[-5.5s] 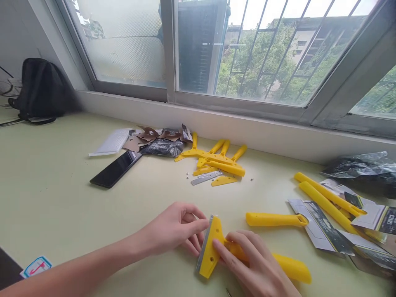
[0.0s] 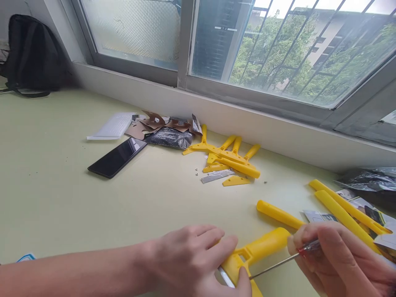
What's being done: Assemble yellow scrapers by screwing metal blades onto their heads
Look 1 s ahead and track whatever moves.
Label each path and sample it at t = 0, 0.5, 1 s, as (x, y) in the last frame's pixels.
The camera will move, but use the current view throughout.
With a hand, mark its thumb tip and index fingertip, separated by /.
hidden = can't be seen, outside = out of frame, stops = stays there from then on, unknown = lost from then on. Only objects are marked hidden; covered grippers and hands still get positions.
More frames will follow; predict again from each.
yellow scraper with metal blade: (251, 254) (256, 264) (241, 213)
small thin screwdriver: (292, 257) (304, 213) (290, 188)
left hand: (226, 267)/(245, 275) (232, 287)/(254, 289) (223, 217)/(222, 201)
right hand: (318, 231)/(308, 236) (325, 205)/(316, 209) (300, 191)/(299, 189)

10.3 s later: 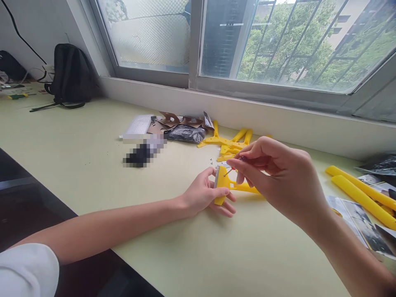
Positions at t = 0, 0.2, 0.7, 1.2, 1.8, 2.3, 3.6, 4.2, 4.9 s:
yellow scraper with metal blade: (237, 186) (237, 186) (237, 185) (234, 180) (228, 167) (225, 157) (221, 151) (221, 146) (222, 152)
left hand: (238, 189)/(224, 180) (237, 188)/(224, 179) (237, 188)/(224, 179) (234, 185)/(220, 176) (226, 175)/(215, 168) (220, 168)/(211, 161) (215, 164)/(210, 155) (213, 162)/(210, 153) (216, 165)/(212, 155)
right hand: (230, 166)/(249, 171) (234, 162)/(241, 162) (240, 164)/(237, 174) (241, 165)/(228, 160) (261, 170)/(249, 179) (236, 171)/(244, 186) (230, 161)/(233, 172) (233, 159)/(236, 174) (230, 167)/(241, 185)

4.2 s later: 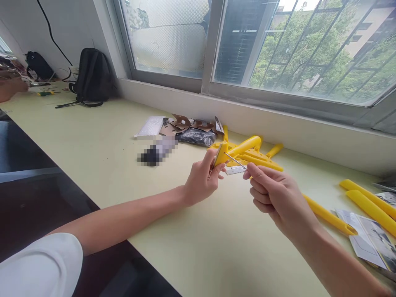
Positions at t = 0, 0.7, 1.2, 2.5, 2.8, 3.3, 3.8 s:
yellow scraper with metal blade: (235, 151) (236, 157) (238, 151) (227, 150) (235, 158) (253, 189) (251, 191)
small thin screwdriver: (246, 168) (244, 173) (242, 163) (249, 175) (272, 160) (276, 179) (281, 175)
left hand: (227, 166)/(224, 157) (229, 169)/(225, 160) (226, 160)/(216, 154) (211, 156)/(209, 151) (221, 158)/(216, 154) (231, 196)/(231, 191) (232, 199)/(235, 198)
right hand: (248, 165)/(249, 179) (244, 172)/(254, 191) (245, 160)/(245, 174) (246, 174)/(243, 177) (277, 161)/(271, 163) (278, 176)/(270, 180) (287, 171)/(279, 172)

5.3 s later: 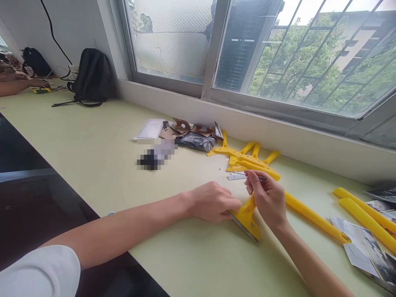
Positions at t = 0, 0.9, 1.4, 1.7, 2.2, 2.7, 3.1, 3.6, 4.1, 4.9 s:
yellow scraper with metal blade: (249, 209) (252, 204) (253, 204) (254, 203) (244, 181) (227, 158) (229, 159) (230, 160) (236, 169) (242, 177)
small thin screwdriver: (251, 175) (275, 217) (296, 212) (308, 209) (313, 199) (278, 183) (275, 183) (277, 184) (269, 190) (253, 192)
left hand: (231, 215)/(226, 211) (236, 215)/(239, 204) (234, 213)/(226, 212) (233, 208)/(227, 211) (236, 188)/(228, 191) (212, 161)/(214, 165) (216, 170)/(216, 167) (216, 171)/(218, 169) (221, 179)/(223, 175) (225, 184)/(227, 181)
right hand: (250, 172)/(245, 175) (283, 218)/(273, 215) unknown

